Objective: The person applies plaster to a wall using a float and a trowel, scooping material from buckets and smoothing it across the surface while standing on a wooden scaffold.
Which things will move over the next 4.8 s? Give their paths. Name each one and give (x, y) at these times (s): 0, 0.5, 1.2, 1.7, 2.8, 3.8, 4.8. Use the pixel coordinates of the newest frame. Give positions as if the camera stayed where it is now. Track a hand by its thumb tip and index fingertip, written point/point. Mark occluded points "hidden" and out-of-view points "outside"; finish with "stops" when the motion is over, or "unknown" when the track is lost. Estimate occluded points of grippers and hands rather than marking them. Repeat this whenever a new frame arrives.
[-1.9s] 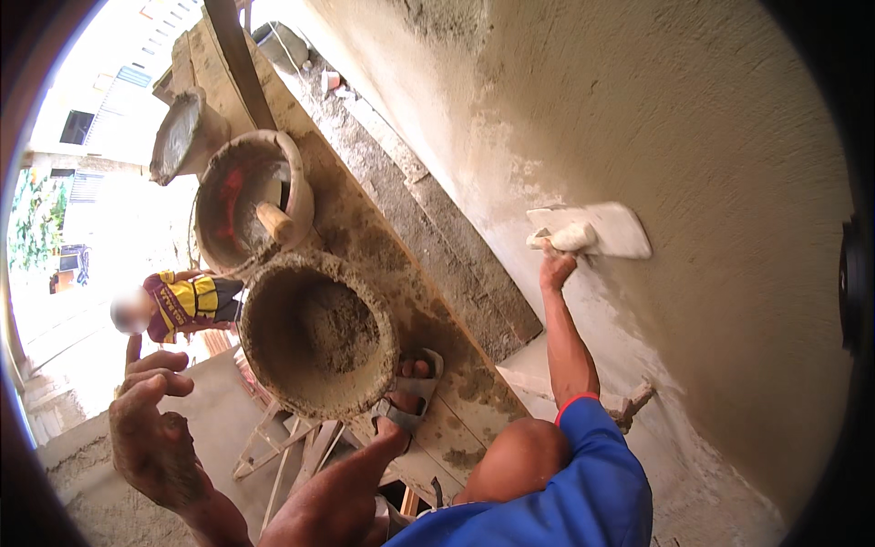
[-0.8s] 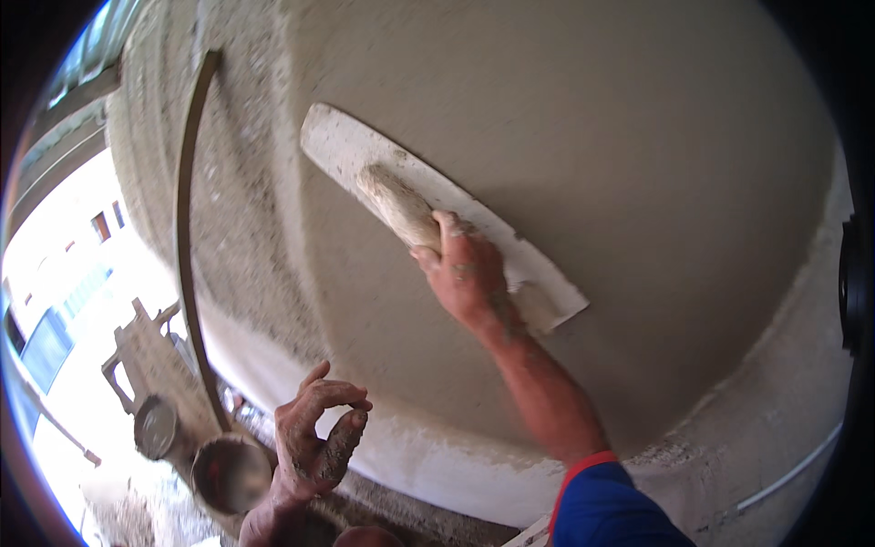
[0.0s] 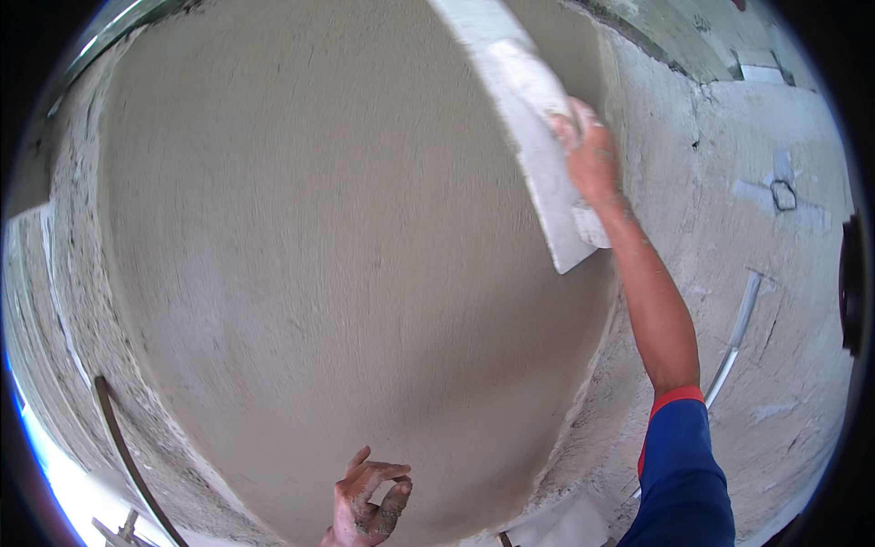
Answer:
long white plastering float: (530, 116) (523, 205) (219, 416) (192, 178) outside outside outside
left hand: (410, 483)/(407, 471) (360, 531)/(356, 522) outside outside outside outside unknown
right hand: (556, 121)/(570, 106) (549, 245)/(556, 227) (236, 455)/(226, 415) (183, 245)/(217, 199) outside/(612, 538) outside (150, 501)/(171, 477)

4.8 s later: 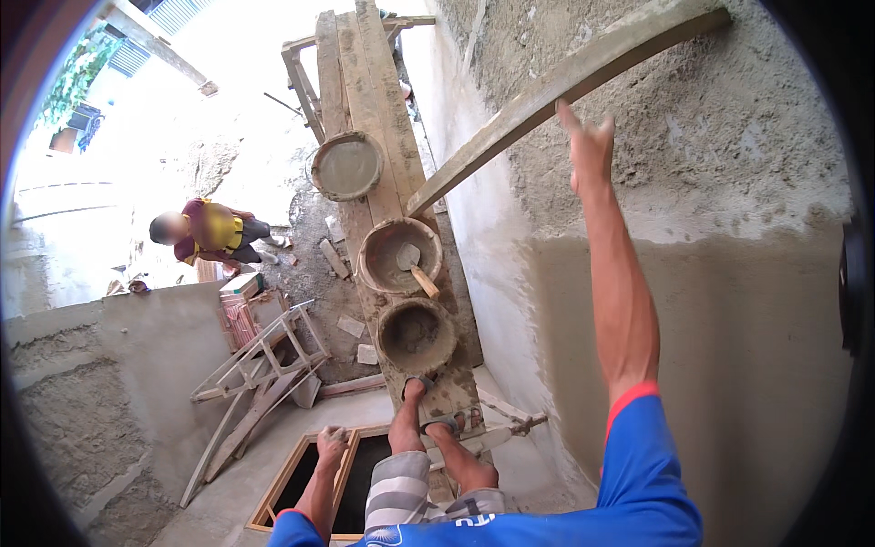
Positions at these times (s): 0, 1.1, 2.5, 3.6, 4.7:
long straightedge screed bar: (547, 98) (656, 492) (579, 532) outside outside
left hand: (343, 429)/(343, 429) (345, 403)/(346, 404) (353, 386)/(350, 381) (435, 378)/(426, 369) (429, 385)/(418, 376)
right hand: (557, 109)/(602, 123) (659, 503)/(682, 486) (576, 532)/(582, 534) outside outside

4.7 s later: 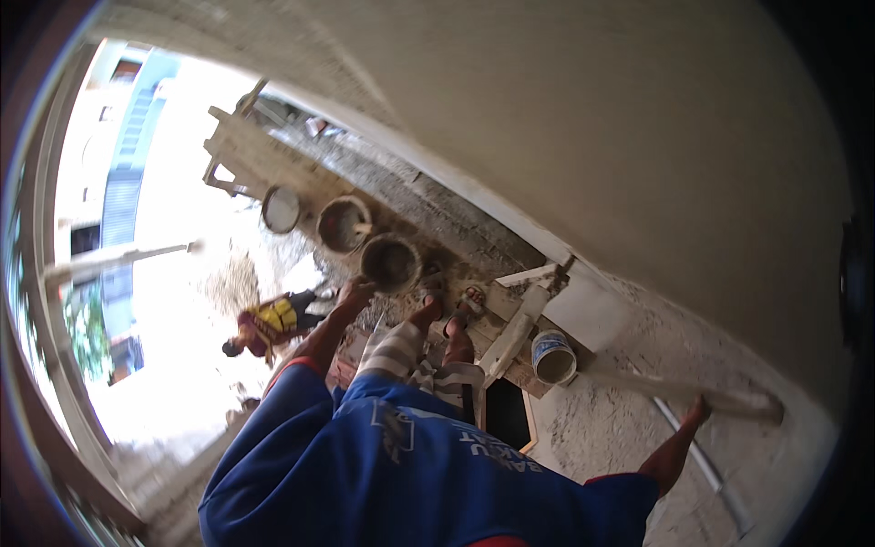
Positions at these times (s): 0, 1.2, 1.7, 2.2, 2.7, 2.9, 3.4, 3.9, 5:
white mortar-caked bucket: (390, 264) (390, 264) (397, 266) (379, 283) (302, 275) (286, 269) (321, 260) (282, 263) (233, 267)
wooden-handled metal trowel: (357, 227) (357, 227) (356, 234) (390, 265) (326, 254) (311, 247) (319, 259) (311, 211) (295, 257)
left hand: (367, 287)/(366, 288) (406, 316)/(401, 319) (407, 291)/(405, 288) (401, 314)/(396, 308) (325, 307)/(313, 291) (305, 299)/(290, 280) (338, 293)/(331, 279) (309, 290)/(303, 288) (267, 292)/(254, 283)
right hand: (700, 386)/(703, 393) (412, 252)/(414, 242) (370, 239)/(379, 230) (417, 268)/(420, 254) (356, 249)/(343, 243) (338, 238)/(325, 235) (358, 245)/(350, 248) (343, 228)/(345, 210) (315, 260)/(314, 250)

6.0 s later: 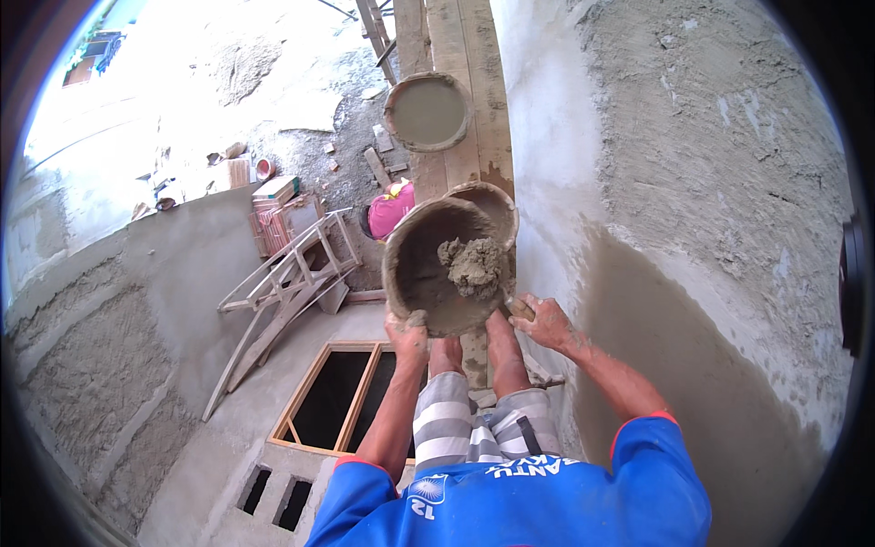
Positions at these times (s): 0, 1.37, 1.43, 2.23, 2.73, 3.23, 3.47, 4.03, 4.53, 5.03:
white mortar-caked bucket: (446, 267) (398, 294) (398, 296) (393, 266) (405, 267) (433, 236) (437, 239) (445, 250) (454, 247) (458, 226)
wooden-handled metal trowel: (489, 280) (484, 226) (485, 234) (483, 230) (493, 233) (459, 212) (476, 217) (502, 262) (501, 262) (487, 261)
left hand: (424, 312)/(406, 287) (390, 337)/(374, 326) (388, 337)/(370, 325) (380, 307)/(365, 301) (391, 304)/(376, 287) (412, 276)/(396, 251) (413, 275)/(402, 245) (423, 302)/(419, 255) (416, 297)/(407, 249) (413, 286)/(404, 235)
right hand: (514, 322)/(519, 297) (488, 253)/(489, 245) (491, 257)/(491, 248) (489, 255)/(491, 252) (513, 263)/(515, 248) (478, 232)/(476, 219) (502, 234)/(498, 226) (507, 280)/(503, 260) (514, 284)/(508, 258) (494, 282)/(491, 258)

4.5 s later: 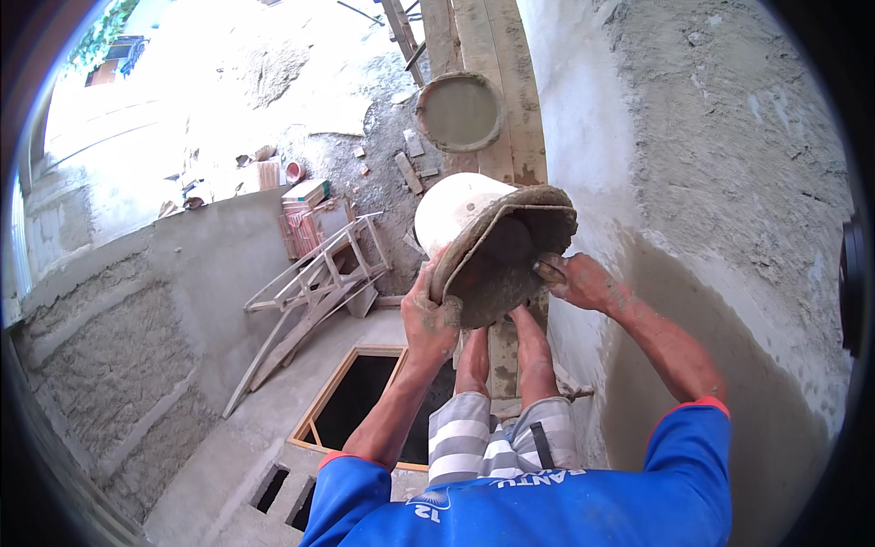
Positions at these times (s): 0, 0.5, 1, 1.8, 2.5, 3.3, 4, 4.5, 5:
white mortar-caked bucket: (492, 246) (497, 223) (505, 216) (486, 230) (428, 271) (461, 246) (508, 228) (523, 235) (491, 221)
wooden-handled metal trowel: (539, 265) (524, 264) (516, 261) (507, 253) (535, 244) (560, 243) (500, 225) (547, 207) (547, 210)
left hand: (451, 299)/(442, 247) (449, 287)/(440, 232) (462, 280)/(453, 236) (461, 272)/(443, 244) (410, 312)/(387, 294) (438, 283)/(421, 258) (456, 252)/(459, 218) (471, 248)/(476, 214) (448, 228)/(435, 216)
right hand: (551, 288)/(545, 261) (531, 286)/(528, 261) (522, 284)/(521, 256) (528, 300)/(530, 272) (542, 265)/(547, 256) (568, 293)/(574, 265) (535, 270)/(523, 242) (576, 247)/(561, 225) (560, 252)/(561, 225)

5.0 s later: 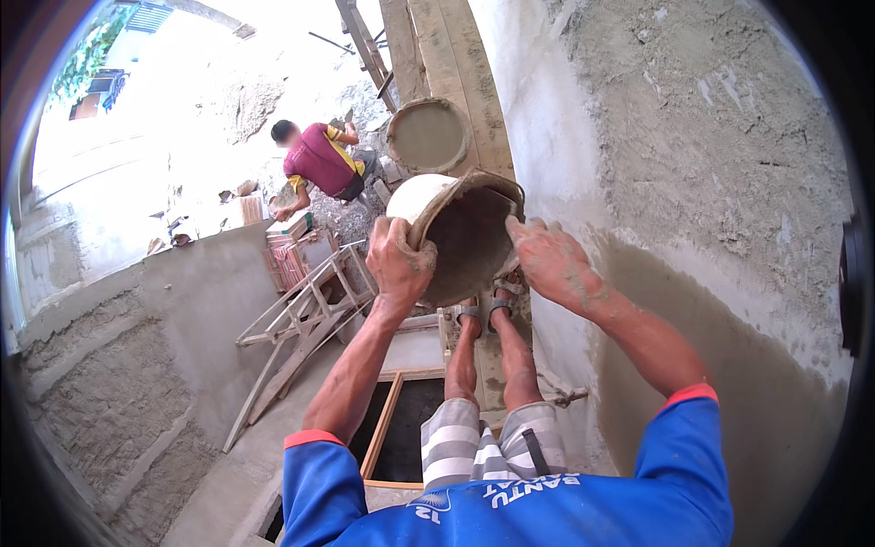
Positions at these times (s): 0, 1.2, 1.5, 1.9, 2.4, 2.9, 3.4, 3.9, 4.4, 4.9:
white mortar-caked bucket: (458, 234) (464, 188) (467, 180) (462, 180) (442, 260) (426, 262) (448, 249) (446, 235) (452, 238) (466, 245)
wooden-handled metal trowel: (509, 219) (482, 242) (474, 248) (454, 225) (485, 267) (500, 242) (472, 223) (460, 208) (482, 223) (481, 250)
left hand: (420, 244)/(407, 234) (434, 275)/(420, 273) (415, 264)/(389, 265) (398, 230)/(376, 239) (417, 279)/(408, 270) (399, 283)/(387, 272) (411, 273)/(402, 269) (397, 262)/(392, 249) (414, 258)/(404, 248) (410, 265)/(400, 259)
right hand: (525, 256)/(523, 231) (493, 273)/(476, 233) (482, 278)/(466, 236) (476, 276)/(463, 231) (509, 306)/(503, 276) (508, 286)/(506, 264) (508, 267)/(493, 239) (500, 254)/(481, 214) (517, 270)/(503, 237) (512, 294)/(502, 265)

